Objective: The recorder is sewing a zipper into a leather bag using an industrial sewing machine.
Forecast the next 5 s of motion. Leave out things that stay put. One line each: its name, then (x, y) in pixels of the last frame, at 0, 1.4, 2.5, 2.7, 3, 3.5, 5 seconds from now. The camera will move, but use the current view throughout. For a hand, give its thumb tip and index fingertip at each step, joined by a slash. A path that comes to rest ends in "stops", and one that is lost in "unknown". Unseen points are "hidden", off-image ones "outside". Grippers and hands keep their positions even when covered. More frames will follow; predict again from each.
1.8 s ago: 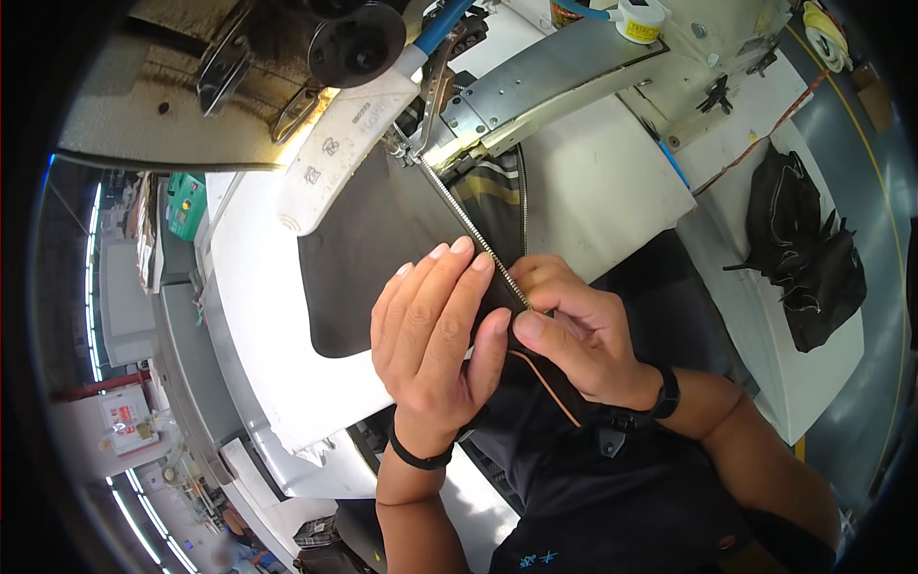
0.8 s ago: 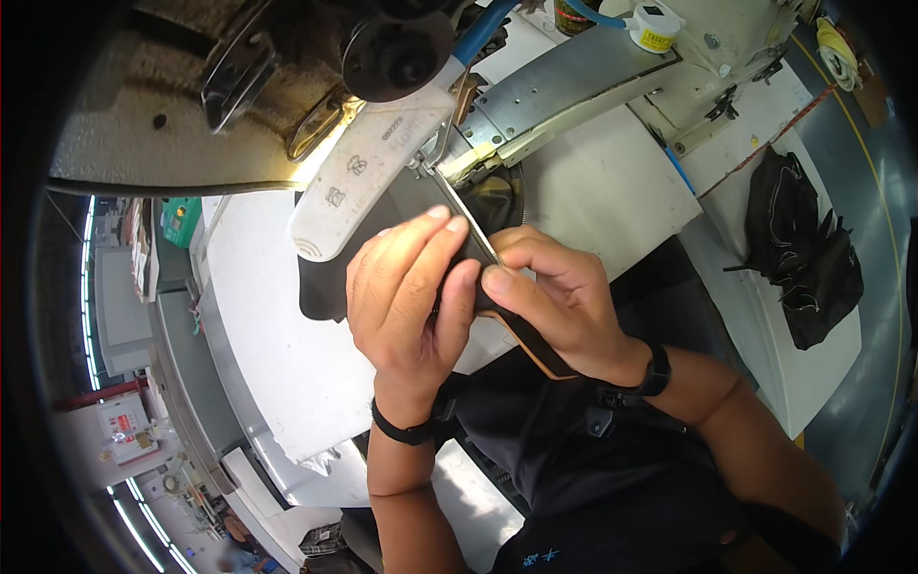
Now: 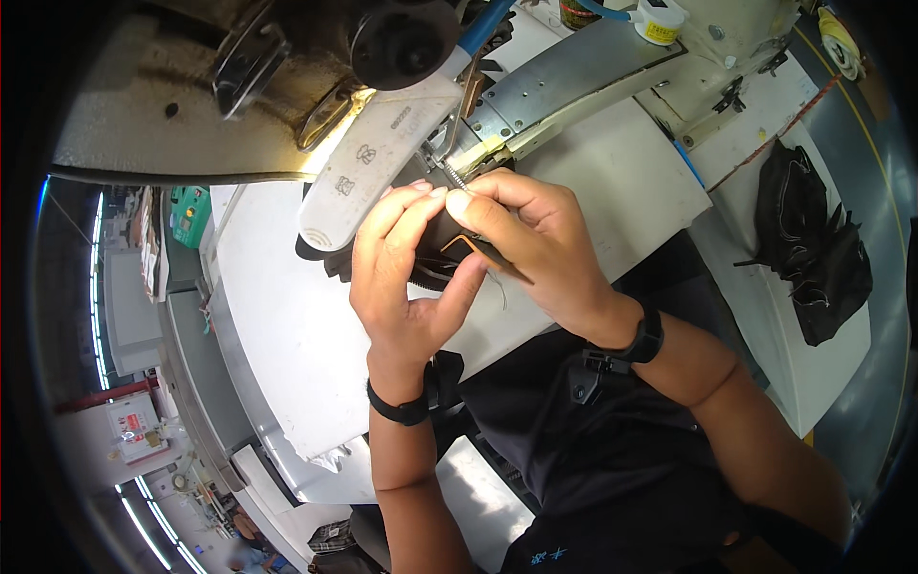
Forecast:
dark leather bag with metal zipper: (435, 237) (435, 195) (459, 199) (452, 200) (448, 194) (452, 197) (458, 193)
left hand: (479, 249)/(439, 196) (458, 213)/(420, 188) (474, 194)/(449, 184) (464, 196)/(442, 186) (457, 203)/(437, 191) (470, 192)/(447, 180) (471, 190)/(445, 177)
right hand: (463, 206)/(457, 228) (482, 192)/(486, 185) (493, 150)/(470, 138) (486, 152)/(482, 145) (489, 147)/(494, 153) (477, 159)/(514, 156) (475, 149)/(517, 145)

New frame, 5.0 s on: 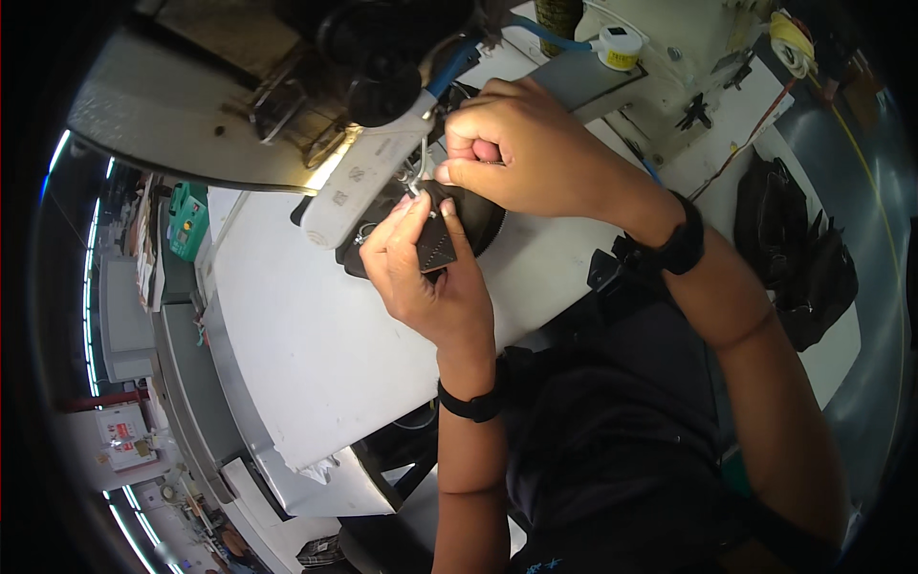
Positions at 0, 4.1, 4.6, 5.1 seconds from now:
dark leather bag with metal zipper: (435, 212) hidden hidden (408, 199)
left hand: (447, 211)/(423, 198) (456, 314)/(451, 312) (461, 313)/(456, 311) (449, 316)/(441, 309)

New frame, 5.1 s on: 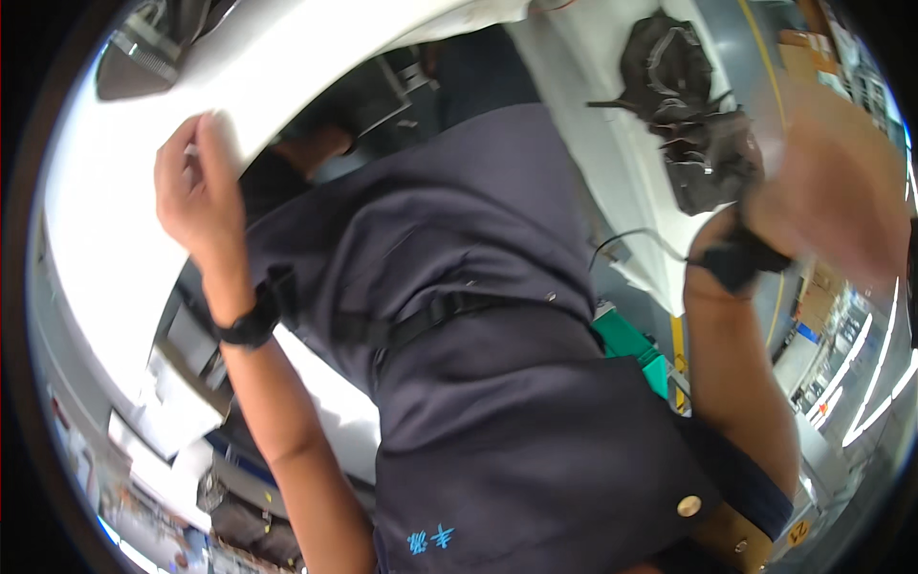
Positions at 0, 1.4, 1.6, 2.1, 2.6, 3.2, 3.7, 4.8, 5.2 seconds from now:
dark leather bag with metal zipper: (158, 36) (158, 36) (158, 36) (158, 36) (158, 36) outside (215, 22) outside outside
left hand: (228, 105)/(222, 100) (228, 109)/(225, 100) (360, 124)/(370, 94) (400, 151)/(423, 132) (317, 135)/(346, 147) unknown
right hand: (833, 226)/(797, 214) (612, 107)/(612, 166) (603, 88)/(608, 166) (578, 80)/(563, 190) (527, 112)/(513, 213) unknown

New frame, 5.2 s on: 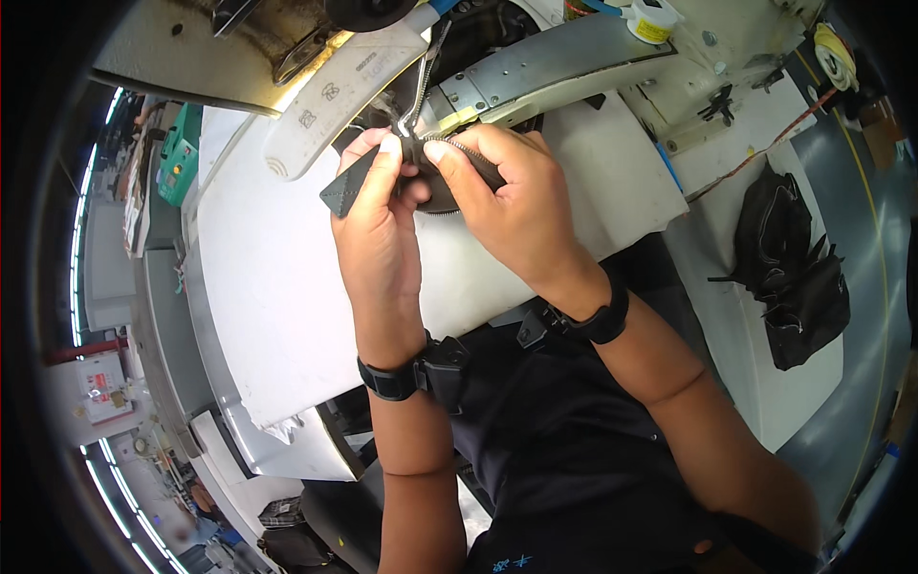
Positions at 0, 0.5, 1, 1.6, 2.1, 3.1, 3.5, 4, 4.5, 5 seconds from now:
left hand: (385, 143)/(391, 132) (381, 140)/(395, 131) (377, 139)/(387, 128) (385, 145)/(377, 127) (383, 146)/(376, 127) (387, 143)/(383, 124) (386, 141)/(383, 122) (386, 140)/(383, 125) (385, 143)/(382, 126) (419, 170)/(381, 145)
right hand: (434, 154)/(446, 159) (448, 135)/(478, 139) (436, 125)/(483, 136) (440, 118)/(467, 115) (429, 115)/(479, 129) (428, 116)/(476, 127) (428, 116)/(471, 123) (427, 115)/(471, 122) (429, 115)/(470, 125) (432, 103)/(467, 104)

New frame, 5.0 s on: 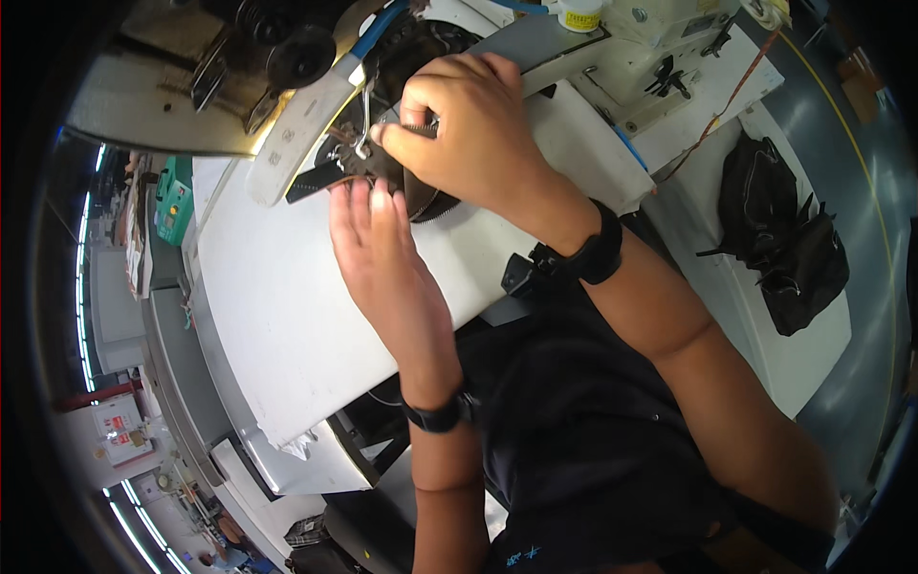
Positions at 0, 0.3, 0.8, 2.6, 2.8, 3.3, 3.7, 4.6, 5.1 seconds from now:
dark leather bag with metal zipper: (409, 179) (399, 199) (417, 181) (408, 118) (407, 130) (402, 148) (402, 168) stops
left hand: (387, 193)/(355, 173) (415, 218)/(366, 194) (403, 211)/(344, 204) (402, 202)/(373, 185) (398, 201)/(368, 186) (361, 176)/(367, 171) (369, 166)/(368, 168) (381, 173)/(360, 157) (365, 173)/(352, 153)
right hand: (394, 129)/(425, 125) (395, 151)/(386, 127) (414, 129)/(411, 122) (395, 186)/(409, 201) (399, 193)/(404, 204) (405, 185)/(408, 195) (408, 193)/(425, 205) (407, 191)/(418, 207) (388, 201)/(405, 210)

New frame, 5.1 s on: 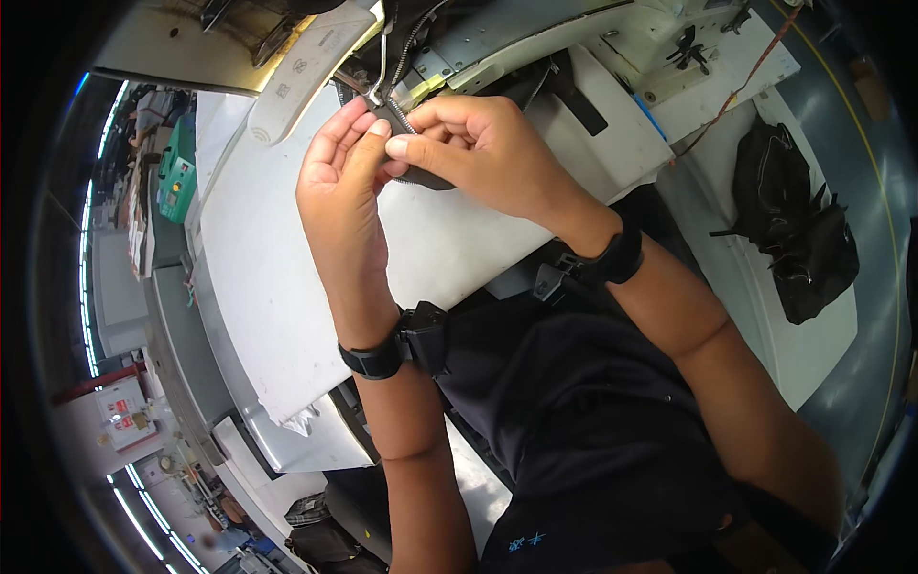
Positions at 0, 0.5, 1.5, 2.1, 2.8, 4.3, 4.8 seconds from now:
right hand: (399, 147)/(416, 158) (409, 136)/(406, 152) (421, 139)/(425, 154) (415, 134)/(420, 153) (419, 138)/(413, 153) (404, 133)/(423, 166) (404, 124)/(411, 154)

